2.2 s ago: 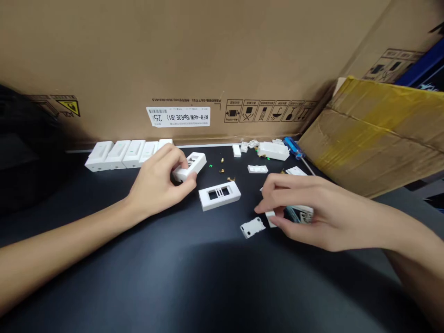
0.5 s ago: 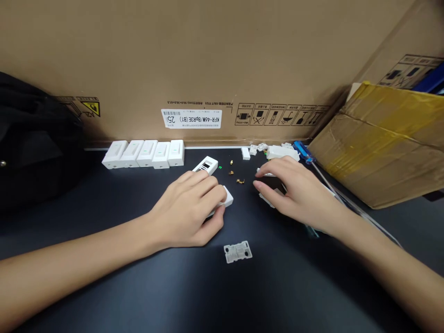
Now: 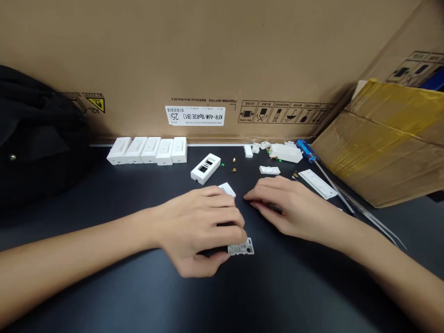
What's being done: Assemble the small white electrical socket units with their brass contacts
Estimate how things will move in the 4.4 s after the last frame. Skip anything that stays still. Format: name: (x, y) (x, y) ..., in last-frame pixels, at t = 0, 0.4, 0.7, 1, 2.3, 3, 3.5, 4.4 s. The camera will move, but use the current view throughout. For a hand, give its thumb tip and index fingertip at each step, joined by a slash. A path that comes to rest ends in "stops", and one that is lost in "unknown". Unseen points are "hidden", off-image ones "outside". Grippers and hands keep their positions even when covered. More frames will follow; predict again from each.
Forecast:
small white socket base plate: (240, 247) (234, 247) (231, 241) (232, 230) (242, 233) (245, 232) (241, 229) (246, 230)
small white socket base plate: (280, 208) (290, 220) stops
long brass contact: (250, 188) (256, 198) (257, 206) (258, 215) (243, 227) (247, 230) (241, 227) (245, 229)
small brass terminal contact: (234, 169) (234, 169) (234, 169) (234, 169) (234, 169) (234, 169) (233, 173) (253, 220)
left hand: (225, 247)/(240, 245) (222, 245)/(240, 247) (219, 243)/(235, 241) (226, 234)/(233, 230) (232, 234)/(236, 235) (238, 239)/(242, 234) (226, 222)/(242, 224) (241, 234)/(234, 233)
right hand: (255, 199)/(246, 205) (262, 197)/(252, 194) (264, 202)/(257, 205) (264, 207)/(253, 214) (252, 226)/(254, 234) (261, 215)/(258, 222) (243, 171)/(236, 176) (268, 220)/(262, 232)

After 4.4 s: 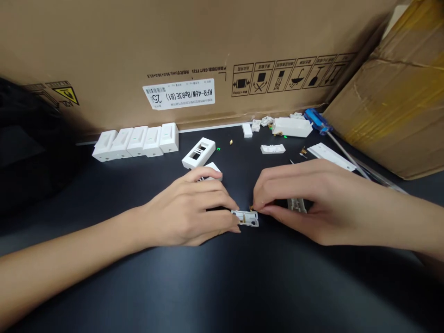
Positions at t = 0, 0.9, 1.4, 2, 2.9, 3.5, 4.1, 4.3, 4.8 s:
small brass terminal contact: (251, 208) (253, 217) (254, 215) (248, 212) (248, 222) (249, 229) (253, 227) (253, 228) (243, 239)
left hand: (239, 224)/(232, 223) (241, 223)/(239, 221) (241, 222)/(233, 225) (243, 228)/(236, 217) (230, 215)/(249, 206) (230, 214)/(243, 207) (232, 216)/(242, 211) (233, 215)/(248, 207) (235, 237)/(240, 233)
right hand: (269, 206)/(263, 220) (280, 181)/(279, 186) (303, 140)/(295, 141) (281, 143)/(268, 137) (309, 152)/(301, 156) (298, 135)/(291, 137) (257, 144)/(247, 142) (239, 143)/(230, 149) (248, 157)/(245, 161)

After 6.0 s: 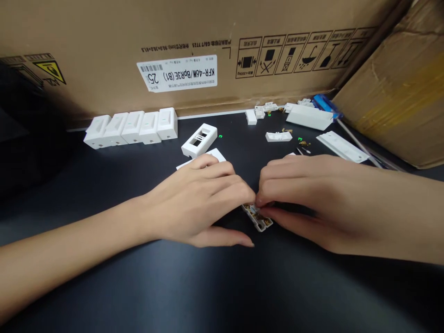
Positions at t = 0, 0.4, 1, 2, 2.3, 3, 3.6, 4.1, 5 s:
small white socket base plate: (257, 216) (254, 218) (253, 219) (248, 209) stops
small shiny brass contact piece: hidden hidden hidden (251, 200) (250, 199) (248, 202) (249, 203) (255, 196) (264, 185)
left hand: (258, 242)/(245, 203) (261, 233)/(240, 204) (247, 221)/(239, 204) (238, 206)/(242, 209) (245, 217)/(236, 210) (242, 214)/(234, 210) (242, 216)/(238, 209) (241, 217)/(241, 210) (225, 204)/(260, 198)
right hand: (269, 207)/(274, 222) (273, 211)/(272, 224) (263, 206)/(267, 220) (270, 195)/(269, 211) (263, 193)/(264, 205) (264, 195)/(267, 207) (262, 194)/(264, 206) (279, 198)/(269, 215) (278, 178)/(268, 189)

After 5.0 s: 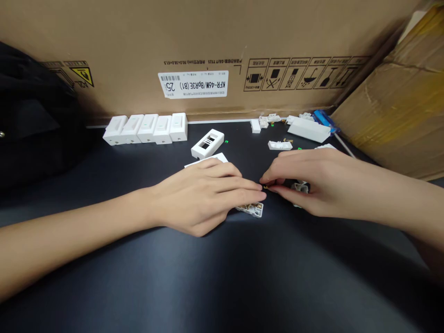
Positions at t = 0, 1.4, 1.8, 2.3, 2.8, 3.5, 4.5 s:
small white socket base plate: (250, 208) (247, 218) (250, 218) (250, 217) (252, 215) (247, 214) (247, 215)
small shiny brass contact piece: (264, 187) hidden hidden hidden hidden (248, 200) (254, 204)
left hand: (228, 202)/(260, 198) (245, 222)/(243, 212) (240, 218)/(240, 216) (239, 218)/(243, 218) (240, 217)/(243, 215) (241, 201)/(244, 203) (241, 219)/(242, 208)
right hand: (277, 181)/(268, 192) (266, 199)/(262, 209) (286, 203)/(266, 223) (281, 204)/(264, 226) (276, 199)/(261, 210) (255, 197)/(250, 201) (270, 201)/(268, 216)

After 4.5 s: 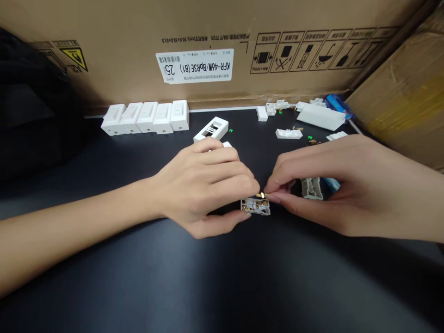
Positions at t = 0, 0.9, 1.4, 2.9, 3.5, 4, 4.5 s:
white socket housing with slots: (226, 146) (226, 146) (226, 146) (225, 143) (211, 147) stops
small white socket base plate: (255, 206) (257, 207) (257, 210) (258, 207) (259, 208) (259, 209) (262, 200)
small shiny brass contact piece: (262, 195) (257, 203) (257, 206) hidden (259, 204) (259, 202) (262, 196)
left hand: (248, 210)/(249, 199) (251, 214)/(245, 207) (256, 224)/(249, 206) (228, 172)/(230, 184) (249, 214)/(250, 204) (249, 211)/(247, 210) (253, 205)/(253, 205)
right hand: (280, 191)/(278, 208) (274, 197)/(283, 219) (280, 196)/(284, 216) (278, 200)/(285, 218) (277, 199)/(287, 218) (278, 200)/(283, 217) (274, 198)/(278, 207)

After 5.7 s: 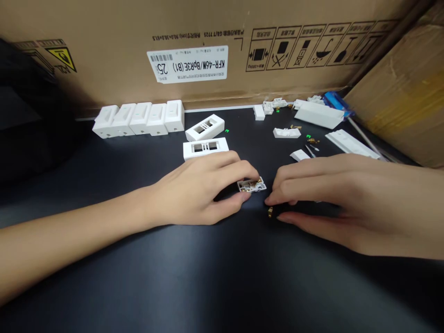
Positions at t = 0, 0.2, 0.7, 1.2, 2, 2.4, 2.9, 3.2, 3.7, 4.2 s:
small white socket base plate: (252, 185) (252, 186) (247, 184) (248, 186) (245, 204) (251, 208) stops
long brass contact: hidden hidden hidden hidden (240, 196) (243, 212) (247, 216) stops
small brass terminal contact: hidden hidden hidden hidden (251, 212) (259, 203) stops
small shiny brass contact piece: (270, 213) (270, 216) hidden hidden hidden hidden hidden hidden (254, 174) (255, 179)
left hand: (243, 191)/(256, 182) (244, 191)/(260, 181) (249, 195)/(249, 178) (223, 188)/(267, 171) (234, 214)/(256, 193) (245, 219)/(254, 198) (255, 196)/(249, 186) (252, 182)/(253, 184) (253, 182)/(253, 184) (252, 187)/(253, 187)
right hand: (285, 208)/(276, 220) (281, 209)/(269, 222) (286, 212)/(294, 224) (287, 203)/(292, 212) (284, 183)/(272, 194) (286, 177)/(279, 188) (258, 183)/(256, 182) (247, 190)/(250, 179) (261, 177)/(256, 183) (265, 176)/(261, 187)

